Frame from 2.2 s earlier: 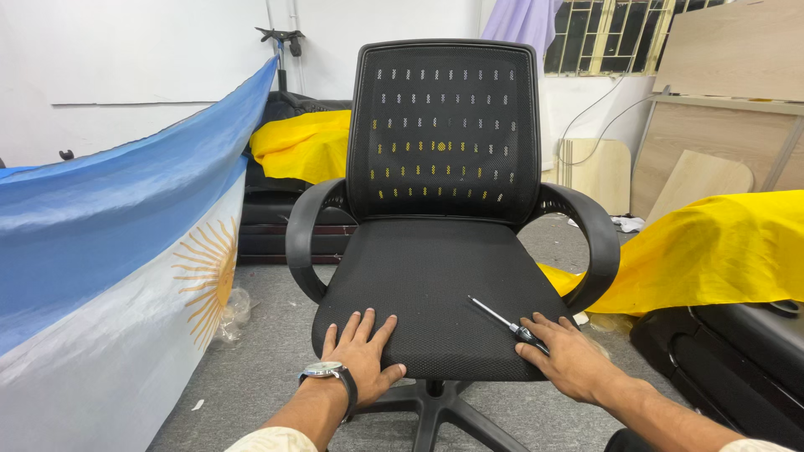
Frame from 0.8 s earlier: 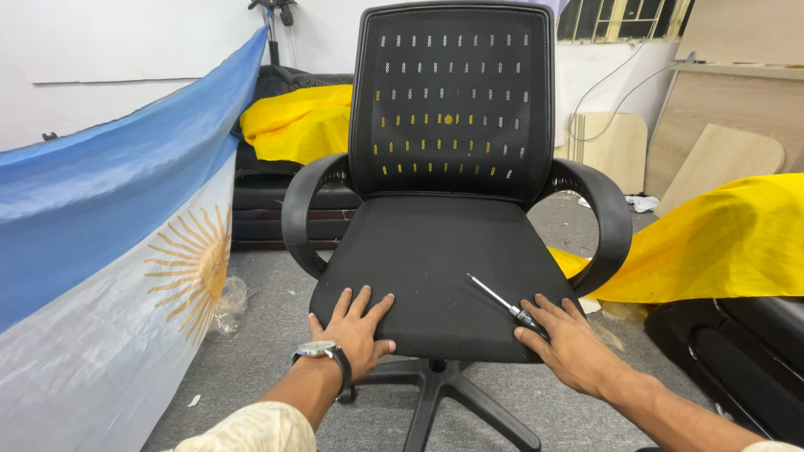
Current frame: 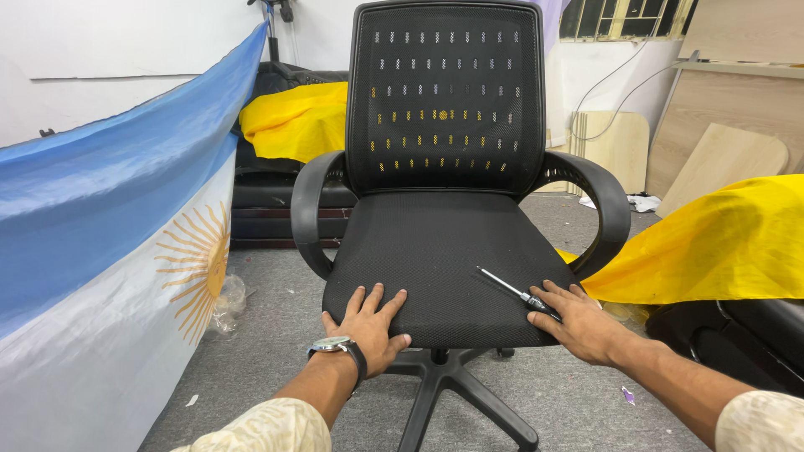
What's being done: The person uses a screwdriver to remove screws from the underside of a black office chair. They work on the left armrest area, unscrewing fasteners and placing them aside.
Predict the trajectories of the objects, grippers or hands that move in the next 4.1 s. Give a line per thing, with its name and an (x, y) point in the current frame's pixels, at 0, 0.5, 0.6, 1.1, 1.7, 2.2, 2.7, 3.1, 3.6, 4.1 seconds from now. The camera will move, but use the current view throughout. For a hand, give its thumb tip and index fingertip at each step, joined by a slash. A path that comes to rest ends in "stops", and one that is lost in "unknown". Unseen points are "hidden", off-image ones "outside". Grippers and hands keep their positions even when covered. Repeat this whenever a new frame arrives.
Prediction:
black office chair: (440, 211) (441, 212) (443, 212) (448, 223) (449, 211) (437, 205) (431, 209) (432, 232) stops
black-handled screwdriver: (524, 296) (591, 287) (593, 293) (607, 317) (616, 329) (590, 296) (595, 309) (611, 356) (615, 365) (596, 336)
left hand: (410, 342)/(403, 295) (366, 292)/(337, 306) (364, 290)/(344, 313) (365, 303)/(341, 320) (357, 320)/(315, 321) (364, 296)/(330, 298) (354, 300)/(324, 312) (341, 359)/(339, 360) (328, 366)/(331, 367) (341, 328)/(342, 325)
right hand: (534, 319)/(537, 292) (577, 300)/(605, 318) (576, 297)/(593, 337) (582, 317)/(596, 347) (586, 330)/(597, 347) (563, 296)/(569, 312) (577, 308)/(585, 321) (594, 363)/(597, 378) (597, 375)/(604, 398) (584, 345)/(592, 365)

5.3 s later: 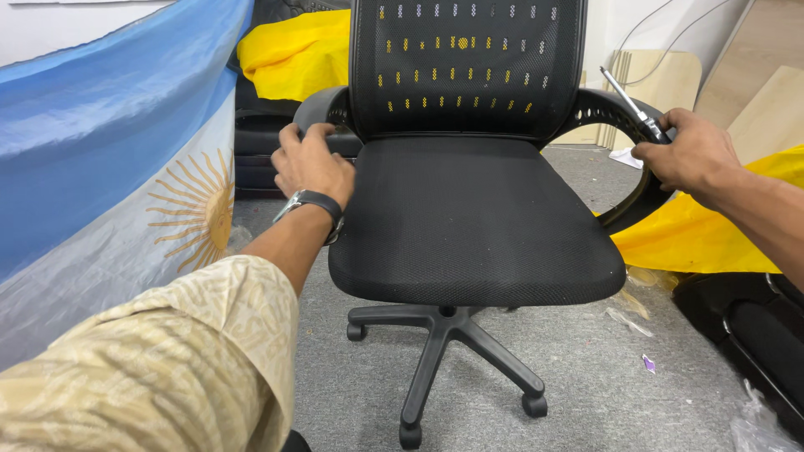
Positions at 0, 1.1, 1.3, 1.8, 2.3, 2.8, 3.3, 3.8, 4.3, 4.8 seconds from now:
black office chair: (455, 163) (506, 144) (518, 147) (472, 152) (493, 176) (494, 180) (475, 182) (456, 178) (449, 174) (420, 166)
black-handled screwdriver: (647, 122) (535, 148) (664, 51) outside (750, 139) (705, 170) (685, 197) (623, 219) (572, 250) (575, 276)
left hand: (338, 162)/(326, 130) (458, 150)/(441, 131) (489, 190)/(470, 144) (333, 168)/(366, 139) (386, 183)/(363, 174) (432, 266)/(415, 217) (367, 261)/(306, 204) (431, 223)/(424, 209) (518, 205)/(503, 186) (492, 253)/(428, 200)
right hand: (638, 154)/(655, 145) (515, 181)/(519, 188) (617, 89)/(617, 98) (796, 20)/outside (703, 138)/(707, 147) (669, 167)/(669, 167) (653, 194)/(655, 194) (603, 209)/(585, 211) (548, 247)/(534, 238) (538, 271)/(534, 259)

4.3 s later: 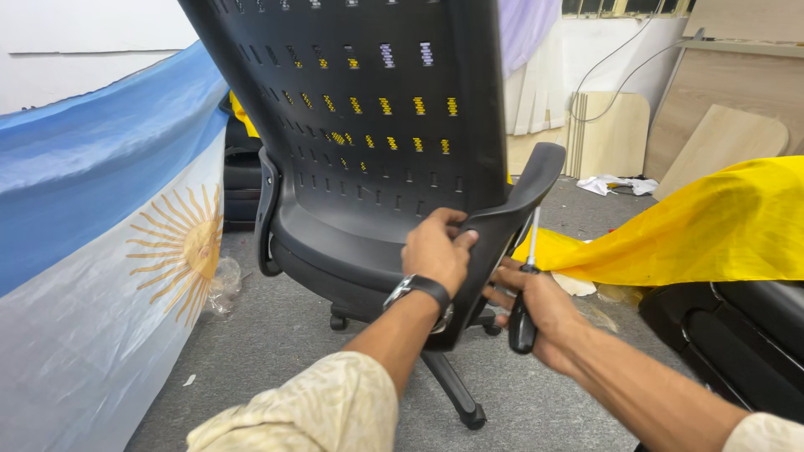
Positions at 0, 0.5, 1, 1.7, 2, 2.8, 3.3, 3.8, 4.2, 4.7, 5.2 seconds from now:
black office chair: (389, 207) (371, 202) (386, 200) (337, 199) (333, 190) (342, 197) (344, 202) (367, 202) (394, 199) (392, 202) (405, 214)
black-handled screwdriver: (529, 274) (531, 297) (577, 169) (521, 181) (556, 223) (581, 255) (573, 212) (547, 180) (590, 201) (673, 202) (636, 311)
left hand: (474, 233)/(462, 216) (452, 278)/(391, 231) (407, 287)/(375, 230) (375, 248)/(341, 246) (408, 220)/(365, 224) (234, 223)/(234, 245) (164, 206)/(178, 225) (186, 205)/(195, 230) (199, 201)/(211, 221) (376, 289)/(327, 290) (435, 327)/(439, 349)
right hand: (506, 271)/(495, 263) (497, 294)/(495, 283) (557, 190)/(550, 167) (492, 208)/(471, 190) (524, 239)/(514, 227) (553, 265)/(546, 255) (550, 215)/(549, 202) (524, 183)/(519, 189) (560, 204)/(565, 206) (637, 201)/(643, 205) (610, 303)/(601, 303)

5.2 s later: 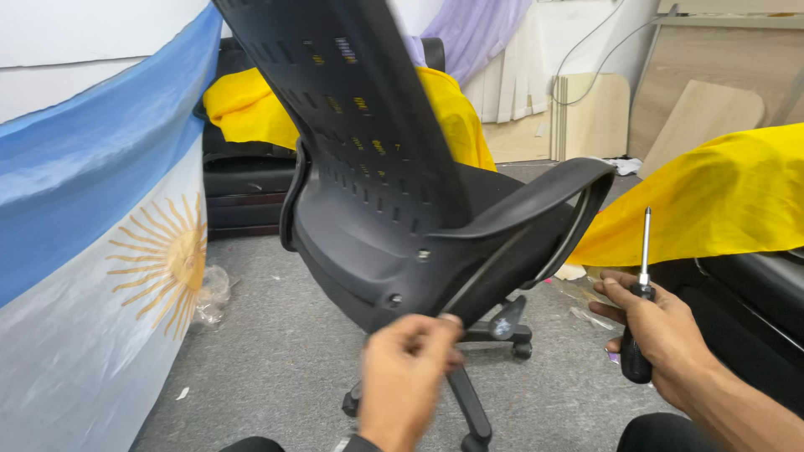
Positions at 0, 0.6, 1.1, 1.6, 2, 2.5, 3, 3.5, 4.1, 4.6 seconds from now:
black office chair: (415, 207) (434, 219) (449, 221) (458, 213) (462, 218) (460, 218) (453, 214) (459, 222) (478, 220) (460, 220)
black-handled screwdriver: (642, 291) (630, 318) (636, 284) (564, 332) (505, 325) (519, 346) (542, 369) (544, 402) (512, 413) (434, 364)
left hand: (452, 319)/(456, 340) (286, 224)/(256, 231) (310, 251)/(308, 269) (381, 245)/(344, 250) (385, 253)/(345, 260) (382, 260)/(336, 267) (377, 306)/(325, 297) (446, 309)/(430, 304) (426, 310)/(431, 322) (308, 211)/(331, 232)
right hand: (617, 285)/(606, 286) (600, 299)/(605, 296) (605, 274)/(612, 273) (538, 338)/(541, 328) (495, 326)/(504, 312) (515, 352)/(519, 335) (539, 379)/(540, 360) (538, 406)/(538, 395) (519, 424)/(509, 420) (448, 371)/(435, 383)

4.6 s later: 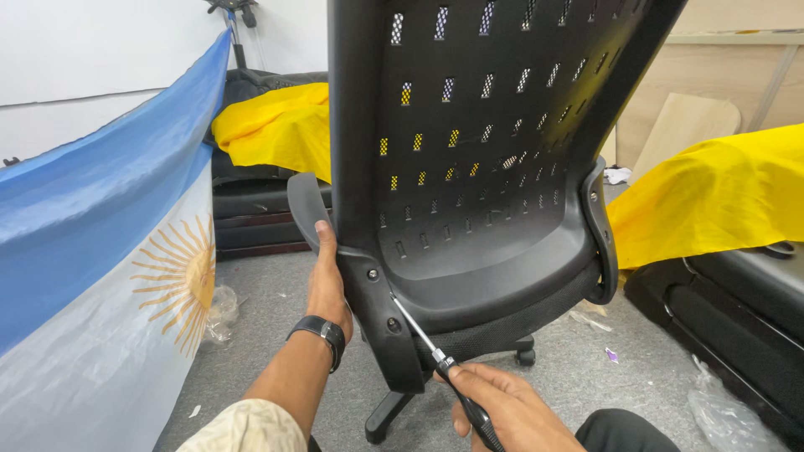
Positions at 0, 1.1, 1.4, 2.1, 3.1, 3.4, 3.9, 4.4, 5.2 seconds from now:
black office chair: (462, 226) (462, 228) (463, 230) (458, 227) (455, 220) (453, 220) (456, 226) (435, 227) (432, 224)
black-handled screwdriver: (445, 364) (467, 361) (460, 365) (429, 337) (409, 317) (408, 311) (397, 301) (398, 312) (403, 315)
left hand: (321, 223)/(340, 243) (336, 221)/(330, 244) (339, 225)/(337, 244) (325, 218)/(336, 238) (343, 235)/(333, 250) (341, 235)/(334, 255) (322, 240)/(343, 266) (306, 253)/(329, 286) (314, 258)/(317, 297)
right hand: (459, 369)/(447, 382) (482, 372)/(468, 391) (475, 380)/(468, 400) (444, 343)/(433, 368) (427, 319)/(407, 340) (425, 309)/(408, 335) (409, 304)/(399, 328) (410, 313)/(406, 341) (417, 317)/(413, 347)

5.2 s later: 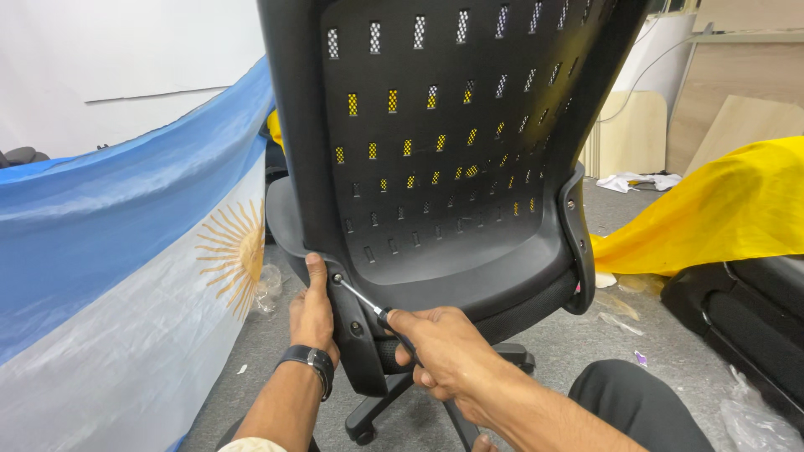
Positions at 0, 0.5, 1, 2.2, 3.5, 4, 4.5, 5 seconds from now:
black office chair: (433, 226) (396, 227) (381, 231) (382, 230) (380, 220) stops
black-handled screwdriver: (383, 314) (379, 318) (366, 331) (374, 317) (361, 299) (368, 295) (358, 303) (361, 304)
left hand: (310, 253)/(320, 290) (301, 256)/(302, 294) (246, 232)/(274, 251) (298, 274)/(286, 295) (297, 253)/(296, 280) (287, 246)/(288, 266) (266, 232)/(273, 256) (263, 231)/(271, 259)
right hand: (395, 316)/(391, 346) (389, 315)/(384, 343) (386, 325)/(362, 352) (402, 314)/(373, 344) (378, 298)/(369, 320) (372, 299)/(374, 301) (363, 306)/(365, 323) (387, 305)/(367, 315)

